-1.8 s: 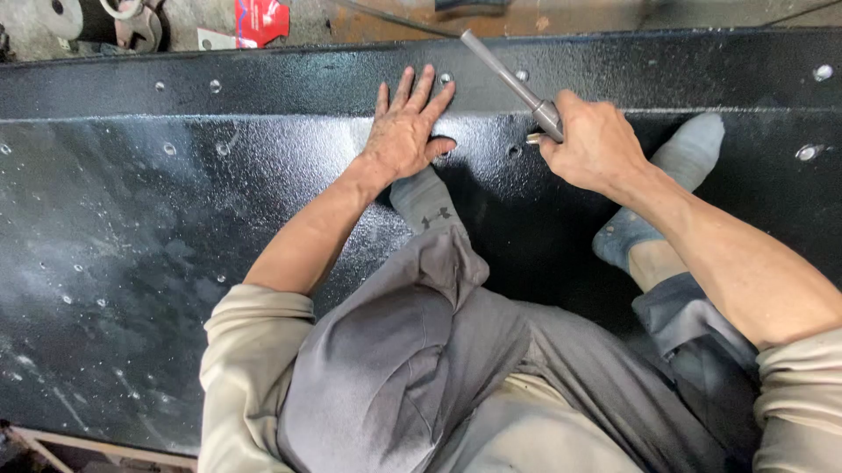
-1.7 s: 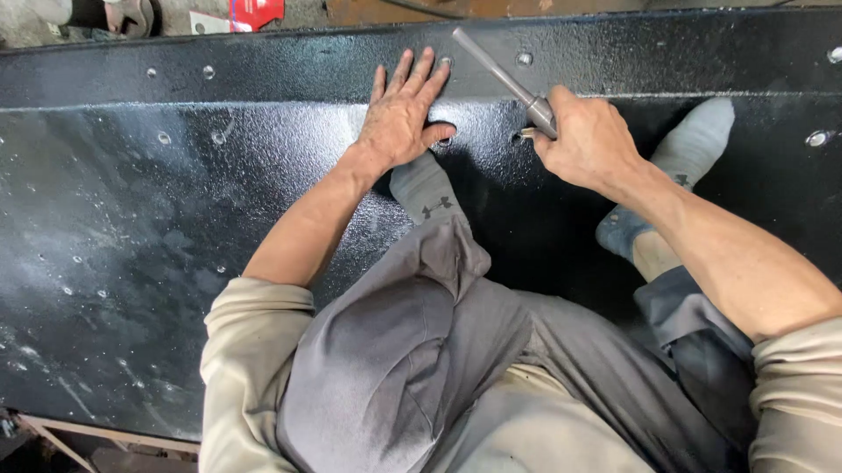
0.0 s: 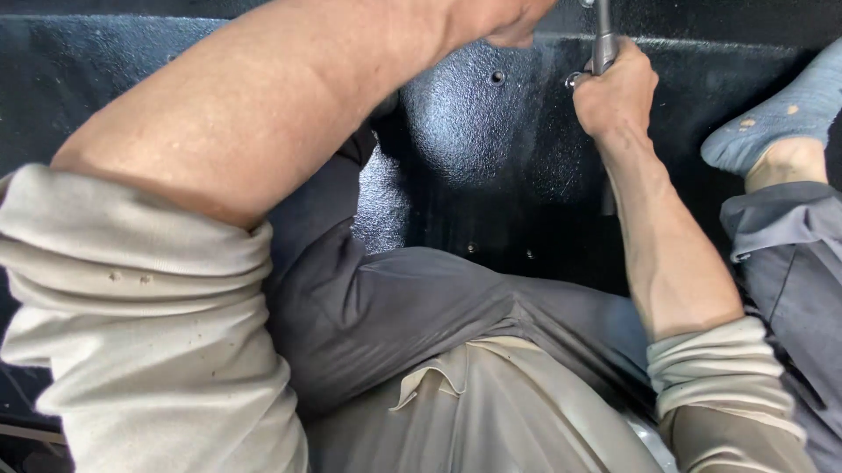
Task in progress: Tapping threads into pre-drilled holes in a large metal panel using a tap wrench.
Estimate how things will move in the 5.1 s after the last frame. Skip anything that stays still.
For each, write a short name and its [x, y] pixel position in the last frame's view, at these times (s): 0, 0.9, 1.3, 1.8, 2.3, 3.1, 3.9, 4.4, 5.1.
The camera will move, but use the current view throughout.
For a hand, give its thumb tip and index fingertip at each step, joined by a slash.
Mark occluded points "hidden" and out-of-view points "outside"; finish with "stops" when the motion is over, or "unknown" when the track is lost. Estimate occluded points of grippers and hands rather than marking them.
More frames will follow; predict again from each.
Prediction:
steel tap wrench with tap: [605, 63] [606, 89] [601, 80] [609, 74] [605, 84] [590, 83] [593, 82] [593, 84] [606, 81]
left hand: [567, 60]/[519, 35] [537, 164]/[531, 168] [547, 29]/[547, 11] [548, 126]/[529, 111] [584, 179]/[569, 174] [526, 41]/[492, 21] [556, 11]/outside [561, 2]/[532, 21] outside/[510, 14]
right hand: [578, 83]/[590, 68] [606, 90]/[600, 83] [581, 93]/[595, 84] [575, 59]/[617, 62] [608, 80]/[605, 78] [574, 94]/[589, 79] [564, 96]/[587, 89] [582, 94]/[597, 86] [586, 88]/[599, 84]

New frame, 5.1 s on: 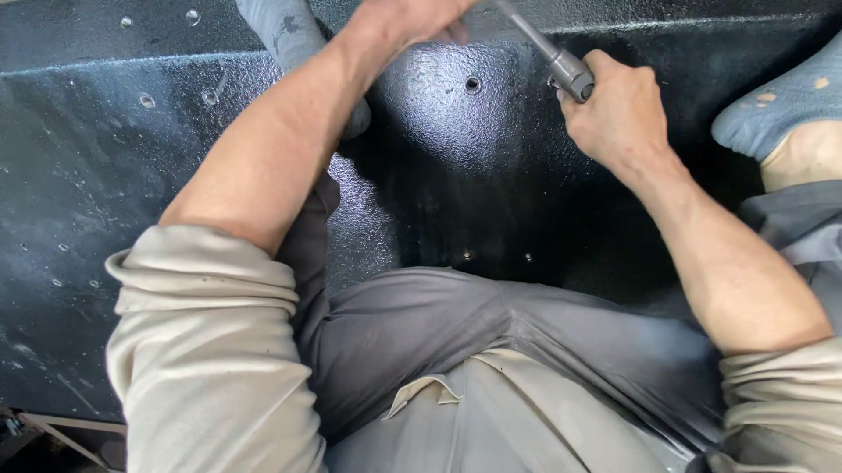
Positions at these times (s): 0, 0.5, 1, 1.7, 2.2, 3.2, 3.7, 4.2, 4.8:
steel tap wrench with tap: [581, 87] [561, 98] [578, 88] [563, 108] [567, 102] [568, 107] [579, 88] [575, 84] [570, 110]
left hand: [492, 5]/[471, 20] [601, 16]/[596, 16] [579, 114]/[568, 72] [560, 86]/[569, 84] [601, 107]/[546, 70] [560, 95]/[577, 87] [591, 88]/[536, 72] [566, 103]/[558, 63] [572, 100]/[574, 91]
right hand: [560, 97]/[575, 90] [528, 92]/[565, 88] [655, 50]/[620, 1] [573, 149]/[582, 169] [556, 150]/[553, 170] [604, 149]/[603, 152] [597, 150]/[588, 159] [626, 104]/[626, 30] [599, 132]/[619, 124]

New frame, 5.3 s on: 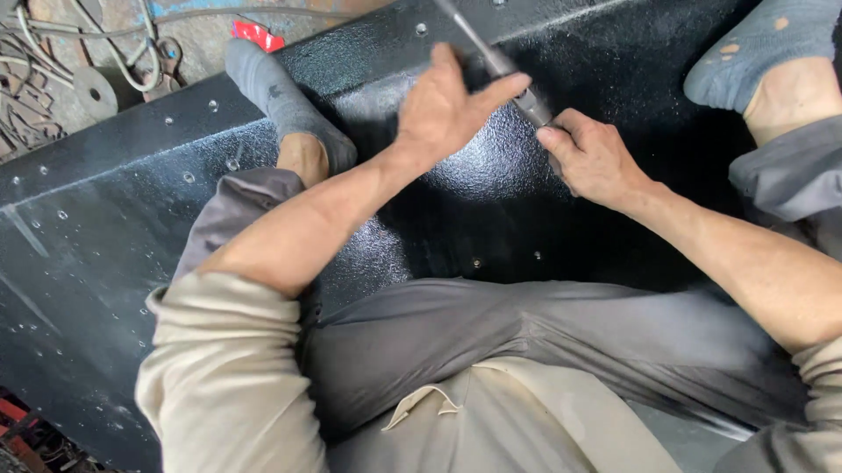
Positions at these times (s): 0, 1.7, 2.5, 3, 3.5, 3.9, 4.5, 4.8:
left hand: [521, 90]/[462, 64] [331, 55]/[310, 34] [393, 24]/outside [460, 142]/[446, 125] [351, 4]/outside [364, 20]/[359, 14] outside [449, 74]/[441, 39]
right hand: [541, 131]/[548, 149] [473, 88]/[513, 70] [494, 109]/[528, 82] [515, 98]/[466, 32] [513, 227]/[472, 185] outside [401, 50]/[404, 58] [631, 7]/[657, 17]

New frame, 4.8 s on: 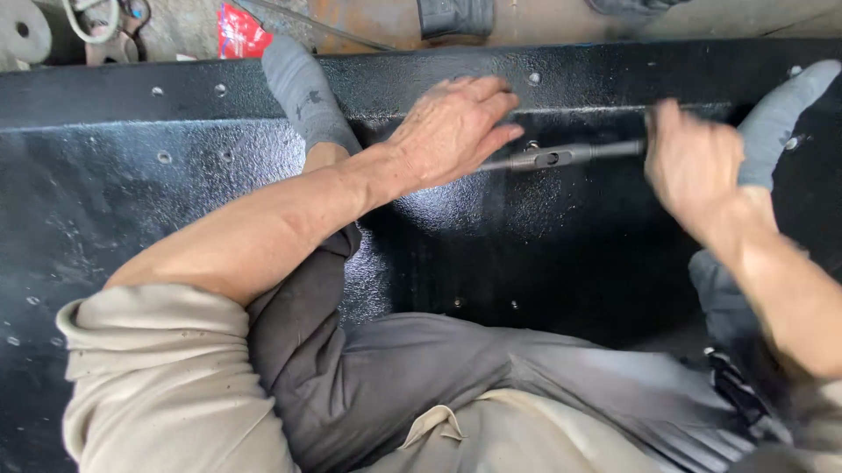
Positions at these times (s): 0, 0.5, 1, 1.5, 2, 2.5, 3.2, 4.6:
left hand: [514, 135]/[508, 103] [500, 46]/[494, 7] [502, 98]/[493, 71] [461, 79]/[447, 72] [497, 72]/[482, 66] [488, 47]/[479, 27] [553, 151]/[573, 104] [536, 145]/[542, 126]
right hand: [650, 121]/[667, 134] [486, 34]/[482, 45] [452, 260]/[430, 232] [603, 158]/[608, 142] [601, 219]/[601, 216] [465, 260]/[466, 242] [573, 194]/[602, 155] [537, 187]/[545, 134]

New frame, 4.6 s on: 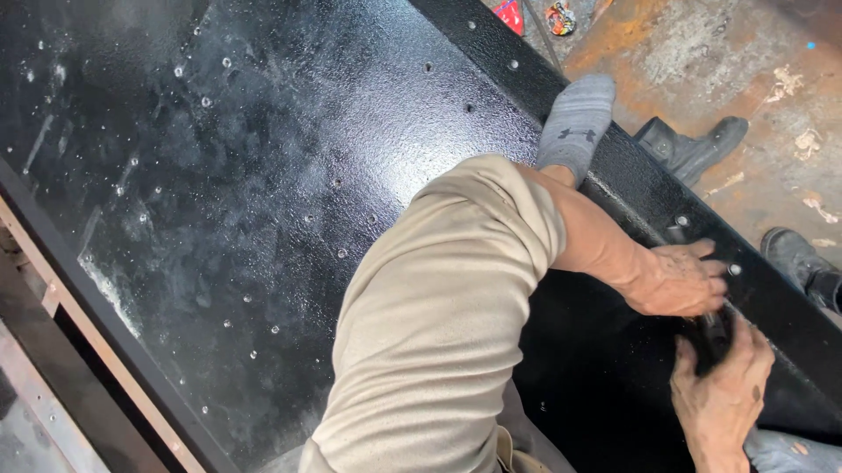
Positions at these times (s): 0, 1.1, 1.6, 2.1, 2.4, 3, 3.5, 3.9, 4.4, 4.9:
steel tap wrench with tap: [712, 322] [708, 336] [723, 339] [716, 332] [717, 339] [728, 346] [665, 293] [651, 283] stops
left hand: [687, 310]/[705, 302] [683, 297]/[680, 264] [664, 278]/[666, 251] [672, 260]/[676, 243] [663, 220]/[673, 202] [625, 291]/[631, 275] [593, 216]/[591, 205] [570, 212]/[583, 209] [602, 322]/[608, 313] [604, 327]/[596, 326]
right hand: [682, 343]/[736, 315] [689, 353]/[677, 334] [704, 347]/[688, 311] [698, 336]/[745, 302] [700, 349]/[686, 329] [711, 335]/[727, 341] [655, 283]/[668, 285] [641, 286]/[651, 272] [643, 269]/[659, 267] [656, 302]/[646, 270]

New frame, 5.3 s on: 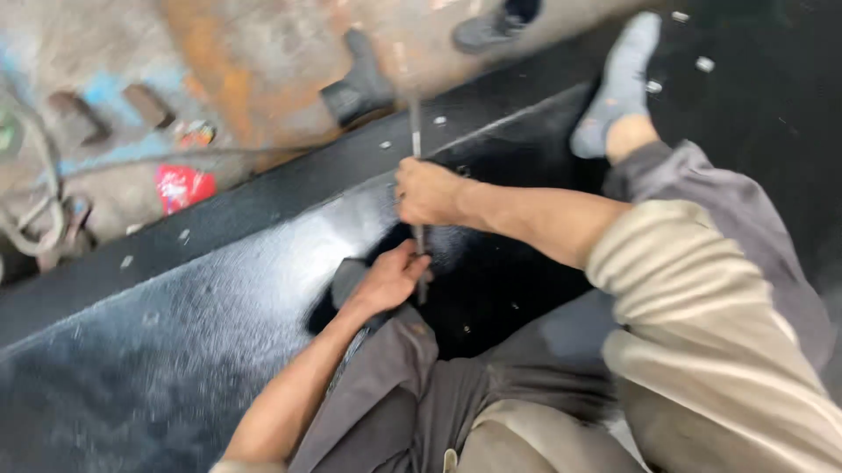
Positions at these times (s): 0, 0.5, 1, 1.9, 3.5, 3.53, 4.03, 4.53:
left hand: [425, 258]/[422, 259] [346, 204]/[307, 178] [433, 248]/[414, 217] [418, 259]/[422, 270] [332, 228]/[333, 236] [329, 211]/[329, 219] [484, 121]/[476, 112] [456, 303]/[457, 294]
right hand: [415, 214]/[418, 209] [422, 213]/[413, 203] [383, 202]/[399, 218] [415, 199]/[407, 203] [416, 207]/[441, 193] [418, 210]/[440, 197] [456, 208]/[457, 222] unknown

